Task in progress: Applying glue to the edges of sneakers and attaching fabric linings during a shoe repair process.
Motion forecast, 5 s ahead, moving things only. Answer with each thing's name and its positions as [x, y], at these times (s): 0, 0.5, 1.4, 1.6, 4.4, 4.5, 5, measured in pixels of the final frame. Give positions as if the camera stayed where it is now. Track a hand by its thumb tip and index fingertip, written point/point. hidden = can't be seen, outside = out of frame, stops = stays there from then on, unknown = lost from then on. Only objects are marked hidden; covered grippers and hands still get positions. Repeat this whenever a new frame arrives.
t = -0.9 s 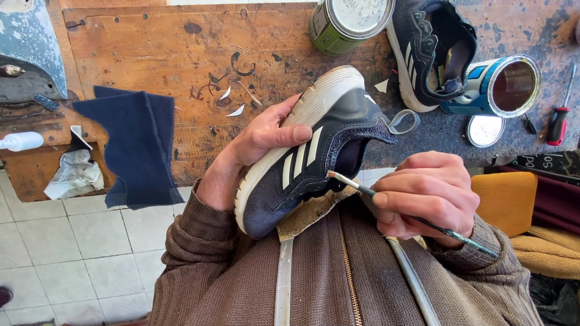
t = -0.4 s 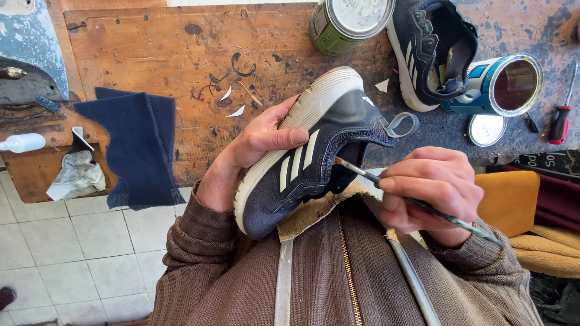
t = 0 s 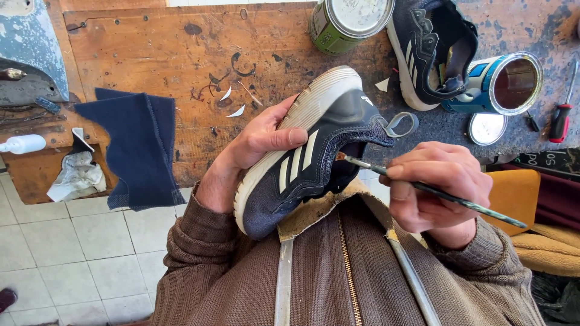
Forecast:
black sneaker with white stripes: [308, 153] [307, 151] [294, 162] [293, 163] [324, 115] stops
thin green-handled glue brush: [428, 189] [431, 191] [354, 97] [362, 116] hidden [495, 181] [379, 157]
left hand: [302, 133]/[324, 101] [301, 131]/[320, 104] [288, 119]/[290, 129] [275, 180]/[280, 131] [309, 142]/[311, 129] stops
right hand: [398, 170]/[394, 172] [398, 167]/[397, 175] [330, 157]/[340, 90] [336, 158]/[352, 101] unknown

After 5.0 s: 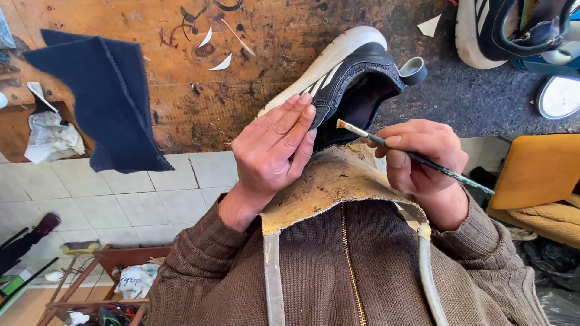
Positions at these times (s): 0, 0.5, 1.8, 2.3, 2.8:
thin green-handled glue brush: [413, 156] [404, 149] [385, 162] [402, 145] [406, 152]
right hand: [387, 154]/[384, 147] [375, 141]/[377, 133] [360, 152]/[363, 146] [377, 135]/[378, 131] [388, 139]/[385, 135]

